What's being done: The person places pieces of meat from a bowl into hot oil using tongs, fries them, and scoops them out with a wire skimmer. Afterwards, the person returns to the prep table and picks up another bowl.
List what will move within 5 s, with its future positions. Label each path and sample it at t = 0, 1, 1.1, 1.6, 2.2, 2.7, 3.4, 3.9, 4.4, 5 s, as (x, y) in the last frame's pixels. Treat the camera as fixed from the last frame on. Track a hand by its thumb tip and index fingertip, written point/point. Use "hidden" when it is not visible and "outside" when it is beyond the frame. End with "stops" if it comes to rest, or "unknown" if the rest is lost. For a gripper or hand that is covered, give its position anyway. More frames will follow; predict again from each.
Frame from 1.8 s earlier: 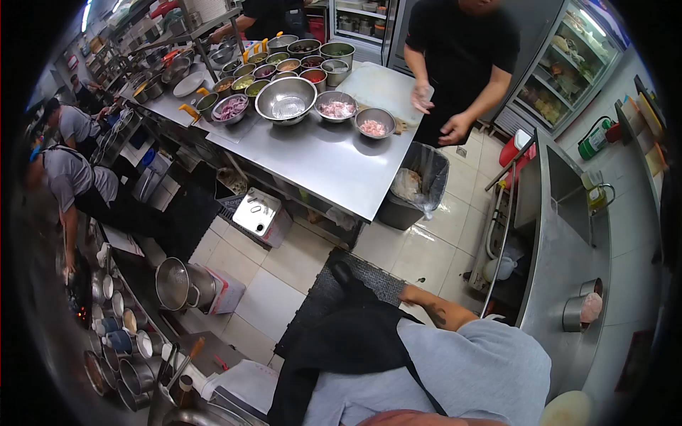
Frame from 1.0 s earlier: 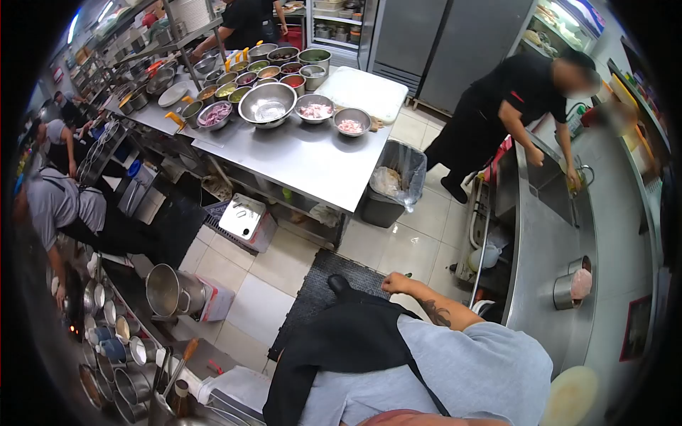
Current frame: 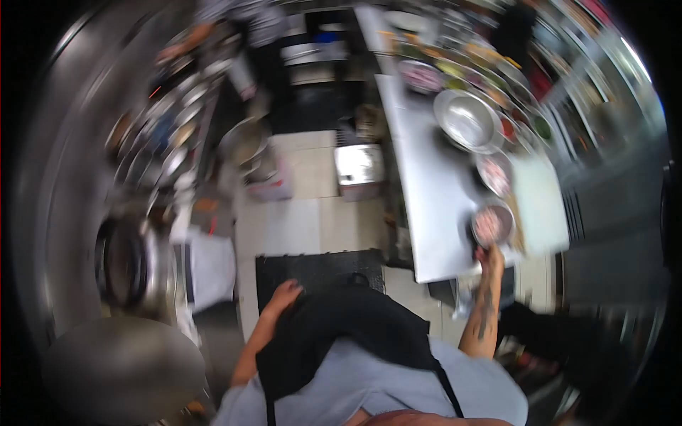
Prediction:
small steel bowl: (491, 225) (164, 338) (160, 343) (140, 323) (120, 314) (112, 328) (114, 333) (111, 329) (107, 327) (104, 326)
long metal tongs: hidden (141, 219) (141, 219) (152, 190) (144, 190) (97, 278) (96, 314) (88, 301) stops
meat pieces: (487, 225) (168, 338) (164, 342) (145, 323) (124, 313) (116, 330) (118, 336) (114, 329) (110, 328) (108, 327)
left hand: (301, 285)/(298, 279) (184, 349)/(186, 352) (182, 356)/(184, 358) (166, 345)/(165, 344) (143, 332)/(143, 332) (133, 337)/(134, 339) (135, 338)/(138, 342) (127, 332)/(131, 335) (124, 330)/(127, 333) (123, 328)/(127, 333)
right hand: (489, 241)/(485, 242) (189, 265)/(191, 255) (179, 240)/(178, 232) (177, 194)/(178, 187) (176, 190)/(176, 183) (117, 254)/(112, 244) (94, 281)/(89, 282) (89, 271)/(83, 271) stops

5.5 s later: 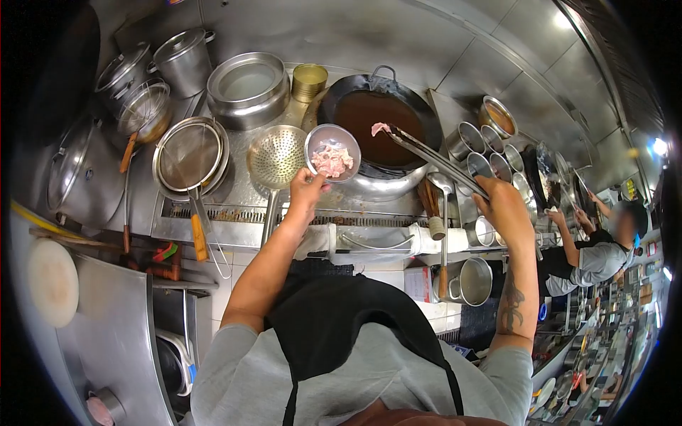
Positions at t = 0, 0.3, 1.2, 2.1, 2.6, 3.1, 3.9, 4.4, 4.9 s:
small steel bowl: (332, 153) (331, 157) (329, 160) (334, 151) (331, 153) (326, 154) (318, 153) (339, 149) (340, 149)
long metal tongs: (437, 161) (437, 174) (441, 179) (402, 179) (416, 161) (410, 158) (424, 141) (399, 164) (400, 166)
meat pieces: (331, 160) (330, 165) (329, 169) (329, 156) (326, 160) (322, 161) (313, 158) (331, 148) (338, 156)
right hand: (478, 198)/(480, 183) (459, 202)/(463, 195) (452, 213)/(457, 207) (448, 212)/(448, 196) (456, 193)/(457, 181) (437, 186)/(443, 181) (453, 181)/(460, 166) (451, 200)/(449, 177) (449, 197)/(447, 182)

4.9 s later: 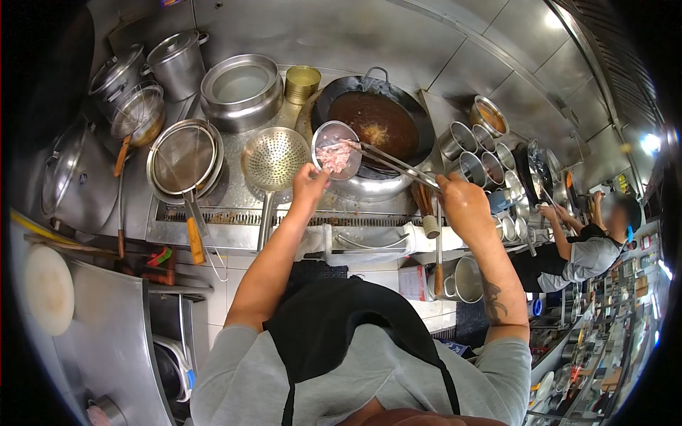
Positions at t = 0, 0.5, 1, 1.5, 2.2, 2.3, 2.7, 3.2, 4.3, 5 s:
small steel bowl: (336, 150) (344, 148) (331, 149) (328, 153) (327, 154) (328, 154) (332, 151) (352, 152) (329, 148) (340, 144)
long metal tongs: (396, 165) (425, 149) (434, 167) (428, 174) (434, 174) (435, 177) (434, 166) (406, 171) (428, 171) (399, 175)
meat pieces: (334, 157) (352, 152) (339, 154) (334, 161) (333, 165) (334, 165) (341, 160) (352, 155) (380, 140) (380, 140)
right hand: (445, 195)/(442, 181) (471, 190)/(469, 174) (462, 196)/(465, 185) (441, 204)/(447, 200) (447, 210)/(455, 202) (449, 212)/(456, 204) (460, 209)/(467, 191) (466, 199)/(458, 185) (455, 201)/(459, 190) (450, 204)/(446, 183)

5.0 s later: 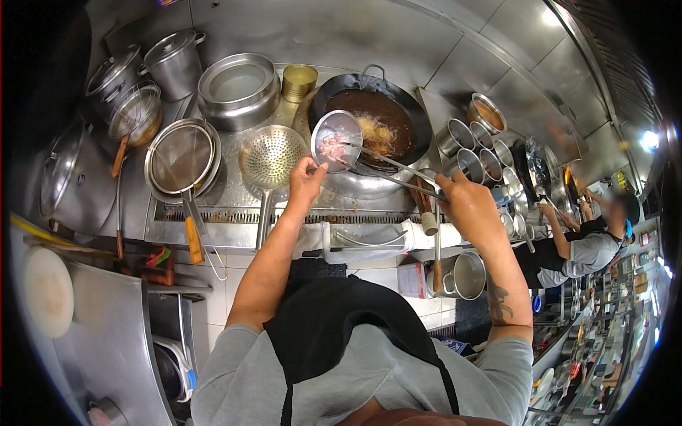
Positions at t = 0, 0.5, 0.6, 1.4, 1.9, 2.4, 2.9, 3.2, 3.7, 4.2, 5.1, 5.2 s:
small steel bowl: (337, 142) (319, 147) (318, 146) (331, 142) (322, 147) (327, 149) (329, 149) (330, 149) (347, 148) (338, 149) (330, 145) (329, 145)
long metal tongs: (396, 171) (412, 159) (409, 163) (385, 162) (411, 157) (429, 175) (433, 180) (433, 164) (403, 174) (401, 160) (416, 162) (426, 163)
right hand: (448, 200)/(443, 179) (451, 188)/(449, 173) (445, 190)/(444, 175) (434, 192)/(432, 175) (451, 189)/(450, 173) (453, 204)/(457, 195) (446, 212)/(450, 206) (449, 205)/(453, 196) (441, 205)/(443, 188) (445, 193)/(443, 174) (455, 194)/(454, 178) (460, 193)/(460, 178)

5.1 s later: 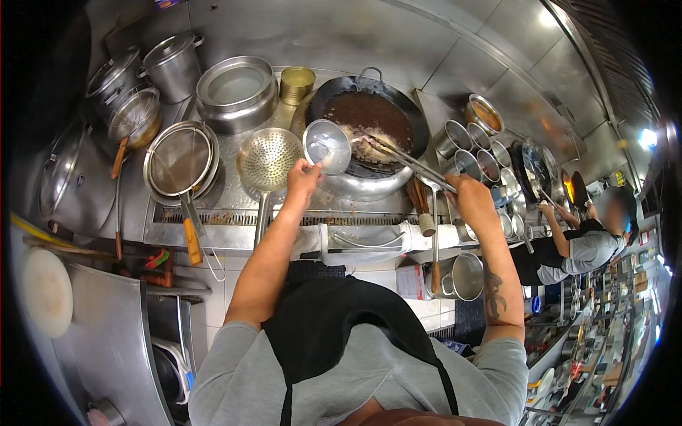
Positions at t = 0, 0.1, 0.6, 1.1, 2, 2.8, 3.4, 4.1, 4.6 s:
small steel bowl: (327, 147) (326, 147) (328, 154) (329, 156) (347, 197) (438, 288) (448, 398) outside outside
long metal tongs: (412, 163) (422, 164) (435, 160) (441, 168) (447, 216) (446, 227) stops
left hand: (320, 163)/(314, 169) (319, 164)/(313, 169) (317, 172)/(311, 178) (308, 175)/(303, 181) (324, 221)/(321, 225) (400, 271)/(395, 271) (430, 380)/(426, 378) outside outside/(425, 419)
right hand: (451, 194)/(450, 179) (456, 194)/(456, 179) (451, 188)/(457, 180) (450, 203)/(458, 196) (447, 239)/(454, 237) (424, 386)/(429, 388) outside outside outside

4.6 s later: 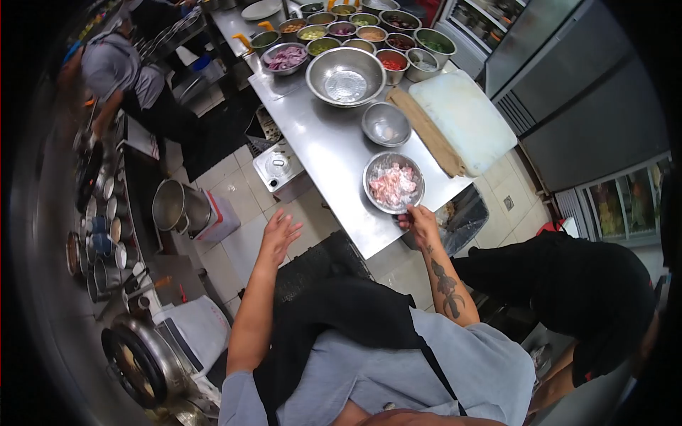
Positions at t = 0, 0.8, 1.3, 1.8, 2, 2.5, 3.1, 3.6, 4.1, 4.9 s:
steel bowl of floured meat: (393, 182) (335, 227) hidden hidden hidden hidden hidden hidden hidden hidden
wire mesh skimmer: outside outside outside outside outside outside outside (109, 361) (97, 345) (106, 357)
white towel: (197, 330) (197, 330) (194, 333) (194, 344) (195, 353) (180, 357) stops
left hand: (290, 217)/(283, 212) (232, 365)/(237, 373) (211, 356)/(213, 359) (200, 355)/(202, 353) (217, 366)/(221, 366) (271, 411)/(272, 409) (308, 410)/(309, 408) (294, 388)/(295, 388) (284, 397)/(285, 396) (298, 394)/(298, 393)
right hand: (408, 206)/(405, 209) (250, 268)/(243, 260) (201, 328)/(191, 326) (205, 340)/(203, 340) (204, 359)/(201, 351) outside outside (121, 343)/(121, 345) (114, 333)/(113, 333) (120, 351)/(122, 351)

